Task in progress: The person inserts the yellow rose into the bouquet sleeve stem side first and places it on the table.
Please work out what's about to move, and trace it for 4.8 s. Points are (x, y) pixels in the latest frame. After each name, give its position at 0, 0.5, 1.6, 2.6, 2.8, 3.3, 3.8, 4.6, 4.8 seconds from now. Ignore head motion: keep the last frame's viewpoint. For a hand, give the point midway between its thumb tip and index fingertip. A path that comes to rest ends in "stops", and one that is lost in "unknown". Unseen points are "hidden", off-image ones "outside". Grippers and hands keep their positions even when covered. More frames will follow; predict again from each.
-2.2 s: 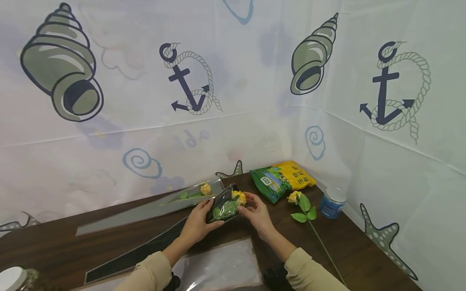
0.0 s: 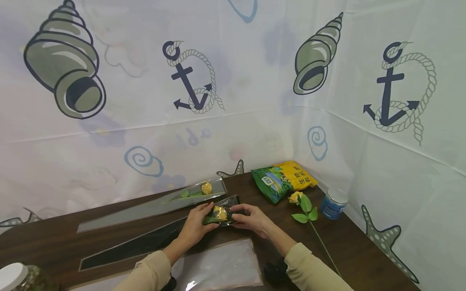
yellow rose: (213, 217) (209, 220) (208, 223) stops
pale pink bouquet sleeve: (185, 272) (185, 272) (185, 272) (185, 272) (185, 272) (163, 270) (162, 270) (167, 266) (169, 265)
left hand: (210, 213) (207, 216) (203, 221) (228, 266) (226, 265) (227, 260) (227, 259) (235, 245) (238, 243)
right hand: (226, 213) (232, 216) (236, 220) (253, 254) (250, 261) (247, 258) (248, 254) (244, 254) (244, 253)

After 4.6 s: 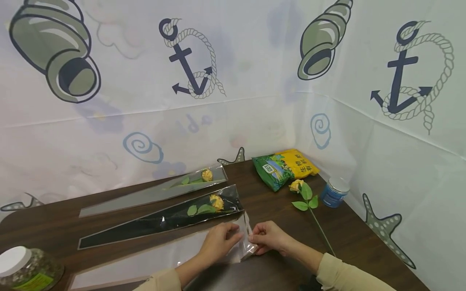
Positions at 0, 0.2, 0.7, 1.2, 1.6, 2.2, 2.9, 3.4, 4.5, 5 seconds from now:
yellow rose: (309, 207) (309, 207) (309, 207) (309, 207) (309, 207) (306, 207) (295, 187) (290, 192) (278, 202) (267, 208)
left hand: (235, 232) (238, 229) (238, 225) (235, 223) (233, 222) (233, 224) (233, 225) (236, 222) (241, 220) (242, 216)
right hand: (244, 240) (244, 239) (243, 237) (243, 235) (255, 219) (305, 223) (280, 195) (267, 204) (260, 205) (250, 212)

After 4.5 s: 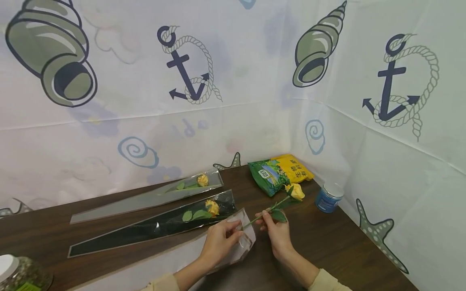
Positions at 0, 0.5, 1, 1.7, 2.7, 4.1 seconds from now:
yellow rose: (273, 207) (263, 213) (263, 212) (255, 215) (255, 221) (242, 228)
left hand: (236, 225) (237, 221) (237, 223) (239, 219) (244, 226) (236, 212)
right hand: (256, 211) (245, 218) (257, 207) (246, 216) (261, 202) (248, 215)

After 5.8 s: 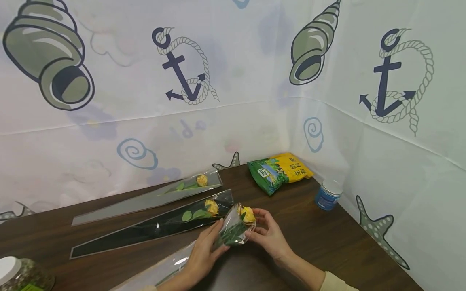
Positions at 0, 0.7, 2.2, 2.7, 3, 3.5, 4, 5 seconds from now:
pale pink bouquet sleeve: (175, 263) (175, 266) (168, 265) (166, 263) stops
yellow rose: (235, 230) (233, 234) (223, 243) (223, 245) (222, 246) (220, 247) (218, 247) (213, 248)
left hand: (220, 232) (222, 233) (222, 238) (220, 242) (219, 243) (218, 242) (217, 243) (211, 243)
right hand: (242, 221) (240, 224) (233, 240) (233, 242) (234, 244) (231, 245) (234, 244) (245, 241)

